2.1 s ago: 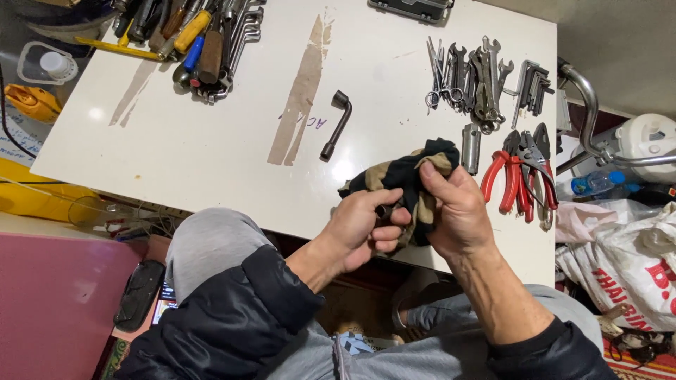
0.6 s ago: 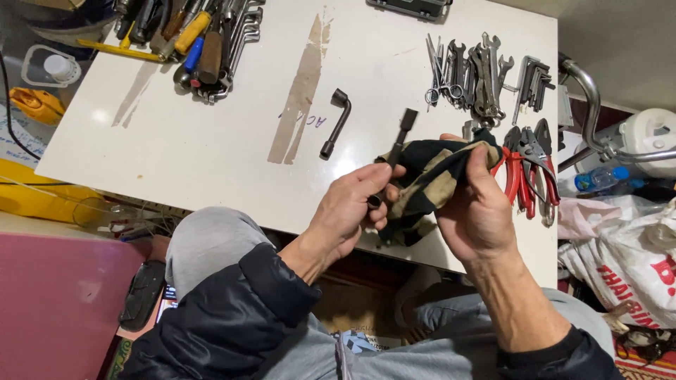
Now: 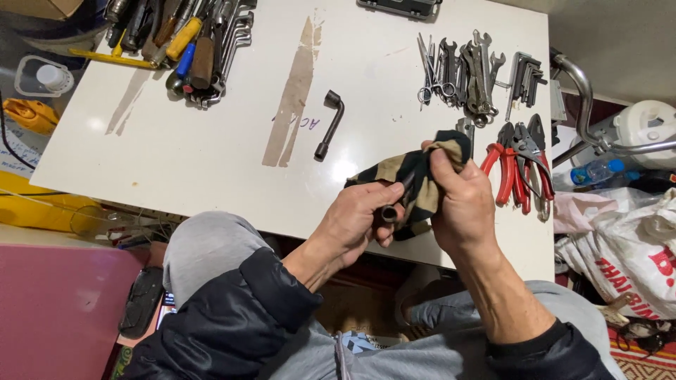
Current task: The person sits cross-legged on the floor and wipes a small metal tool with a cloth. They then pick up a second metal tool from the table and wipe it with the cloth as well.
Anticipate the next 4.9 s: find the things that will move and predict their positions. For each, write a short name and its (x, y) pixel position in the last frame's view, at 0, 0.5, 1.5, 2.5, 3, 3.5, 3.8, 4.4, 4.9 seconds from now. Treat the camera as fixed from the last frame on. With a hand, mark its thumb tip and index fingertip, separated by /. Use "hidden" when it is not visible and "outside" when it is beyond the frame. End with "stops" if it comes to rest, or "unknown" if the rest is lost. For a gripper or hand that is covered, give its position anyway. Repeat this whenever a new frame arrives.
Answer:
black and tan striped cloth: (418, 177) (420, 180) (428, 197) (435, 171) (418, 175) (389, 205) (395, 196) (401, 188) (392, 194)
dark L-shaped socket wrench: (405, 190) (406, 195) (406, 205) (384, 178) (400, 198) (397, 157) (408, 154) (389, 185) (406, 149)
left hand: (402, 186)/(406, 201) (399, 194)/(410, 189) (400, 199)/(413, 198) (374, 164)/(397, 164) (391, 186)/(405, 198) (379, 161)/(399, 164) (381, 180)/(402, 183) (381, 173)/(403, 185) (379, 168)/(394, 177)
right hand: (436, 153)/(428, 147) (435, 144)/(439, 134) (425, 163)/(433, 152) (456, 165)/(439, 130) (415, 163)/(433, 148) (384, 202)/(392, 176) (394, 179)/(397, 170) (406, 165)/(405, 158) (398, 179)/(392, 167)

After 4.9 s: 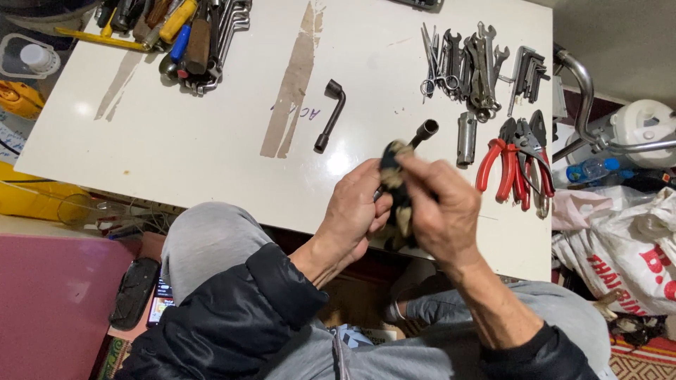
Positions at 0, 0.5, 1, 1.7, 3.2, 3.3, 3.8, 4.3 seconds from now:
black and tan striped cloth: (397, 190) (399, 185) (448, 186) (420, 188) (443, 209) (434, 200) (432, 171) (440, 176)
dark L-shaped socket wrench: (413, 145) (416, 146) (384, 158) hidden (422, 188) (420, 189) (412, 196) hidden
left hand: (384, 163)/(400, 173) (384, 160)/(406, 176) (373, 163)/(374, 188) (401, 184)/(407, 209) (421, 198)/(422, 197) (412, 182)/(418, 182) (411, 183)/(415, 197) (421, 181)/(418, 203)
right hand: (404, 175)/(398, 163) (409, 171)/(402, 163) (480, 148)/(484, 138) (430, 182)/(425, 155) (446, 177)/(436, 165) (448, 165)/(446, 148) (437, 172)/(446, 133) (435, 163)/(453, 136)

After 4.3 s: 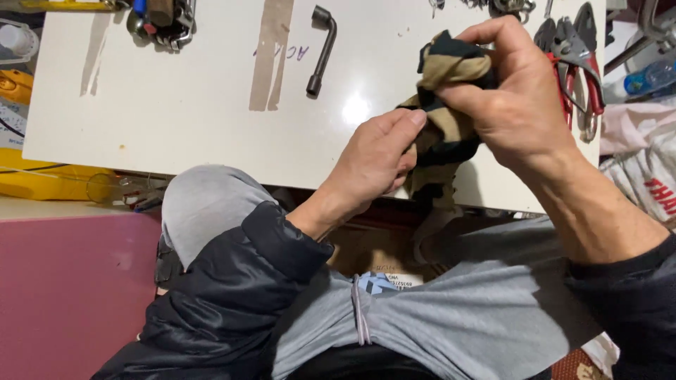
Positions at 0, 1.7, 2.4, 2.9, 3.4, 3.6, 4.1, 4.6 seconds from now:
black and tan striped cloth: (446, 103) hidden (449, 142) (456, 137) (463, 132) (466, 130) (461, 118) (621, 67)
dark L-shaped socket wrench: hidden (425, 121) (431, 121) (431, 122) (414, 133) (414, 127) (398, 111) (413, 73)
left hand: (422, 112)/(421, 140) (410, 114)/(414, 113) (425, 119)/(432, 94) (434, 123)/(440, 91) (431, 123)/(438, 116) (430, 124)/(441, 106) (417, 123)/(426, 104) (416, 85)/(402, 79)

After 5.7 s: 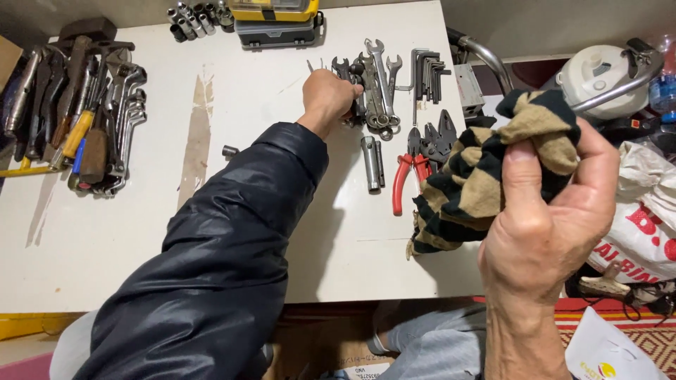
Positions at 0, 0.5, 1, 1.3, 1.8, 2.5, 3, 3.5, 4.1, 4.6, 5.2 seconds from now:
black and tan striped cloth: (486, 174) (489, 175) (493, 170) (496, 174) (465, 182) (415, 195) (373, 254) (379, 244) (315, 211) (331, 191) (329, 217)
dark L-shaped socket wrench: (357, 95) (356, 90) (359, 96) (347, 143) (357, 159) (358, 148) stops
dark L-shaped socket wrench: (230, 152) (230, 152) (230, 152) (230, 152) (230, 152) (230, 152) (255, 163) (263, 189) (279, 247) (306, 224) (306, 231)
left hand: (362, 85)/(351, 97) (359, 80)/(346, 89) (366, 82)/(357, 89) (360, 142)/(349, 147) (367, 159)/(352, 158) (260, 171)/(234, 169) (259, 175)/(242, 169) unknown
right hand: (522, 140)/(559, 118) (528, 143)/(563, 122) (530, 140)/(567, 121) (545, 138)/(575, 122) (507, 141)/(532, 119) (445, 152)/(432, 134) (365, 253)/(366, 221) (388, 262)/(373, 219) (326, 218)/(325, 192) (327, 182)/(327, 183) (309, 177)/(312, 193)

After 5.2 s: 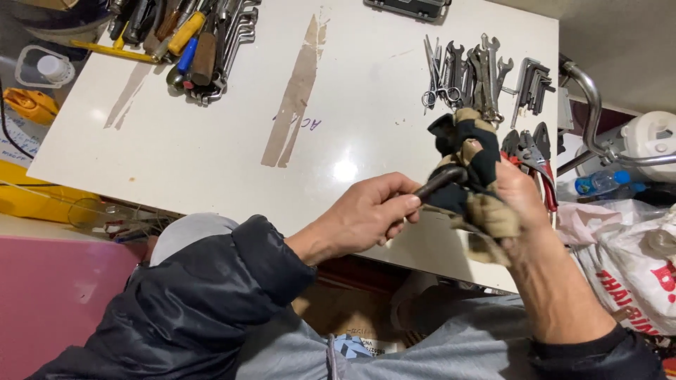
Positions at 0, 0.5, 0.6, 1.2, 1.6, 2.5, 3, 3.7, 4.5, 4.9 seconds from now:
black and tan striped cloth: (475, 177) (443, 183) (450, 189) (485, 204) (452, 183) (476, 184) (463, 171) (448, 173) (459, 169) (468, 189)
dark L-shaped socket wrench: (428, 188) (425, 184) (427, 190) (442, 191) (428, 180) (429, 180) (426, 181) (433, 160) (428, 176) (425, 158)
left hand: (413, 197)/(423, 201) (416, 189)/(414, 206) (417, 191)/(419, 205) (422, 188)/(425, 207) (416, 178)/(422, 198) (424, 189)/(414, 210) (423, 188)/(418, 213) (418, 170)/(420, 200) (427, 181)/(417, 208) (414, 156)/(416, 191)
right hand: (471, 135)/(464, 151) (434, 170)/(435, 162) (445, 164)/(443, 169) (458, 175)/(456, 185) (443, 181)/(454, 153) (478, 153)/(465, 174) (465, 160)/(473, 171) (445, 166)/(439, 159) (455, 152)/(455, 144) (463, 150)/(460, 140)

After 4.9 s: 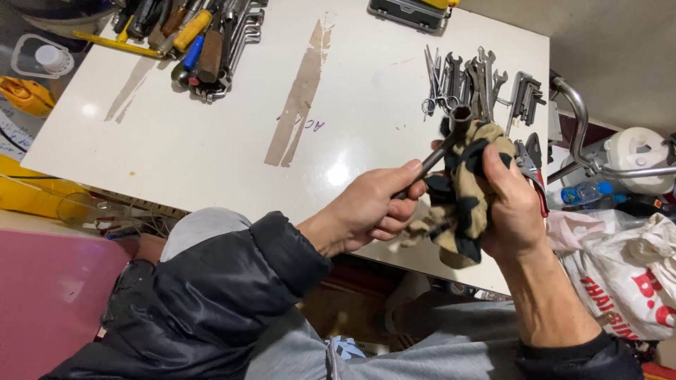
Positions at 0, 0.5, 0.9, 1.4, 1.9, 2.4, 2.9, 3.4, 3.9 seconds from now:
black and tan striped cloth: (467, 192) (473, 207) (446, 207) (456, 208) (477, 215) (472, 213) (451, 209) (456, 211) (460, 170)
dark L-shaped socket wrench: (431, 160) (437, 188) (457, 173) (457, 174) (447, 187) (443, 182) (465, 172) (465, 172) (420, 168)
left hand: (416, 160)/(418, 193) (428, 180)/(423, 216) (423, 192)/(413, 214) (431, 187)/(416, 217) (436, 177)/(423, 215) (433, 172)/(417, 207) (430, 187)/(416, 208) (432, 182)/(422, 215) (415, 180)/(396, 197)
right hand: (463, 155)/(460, 145) (469, 171)/(460, 152) (449, 159)/(448, 159) (456, 161)/(447, 161) (472, 168)/(468, 155) (469, 165)/(466, 152) (455, 156)/(452, 161) (459, 164)/(457, 161) (494, 151)/(490, 115)

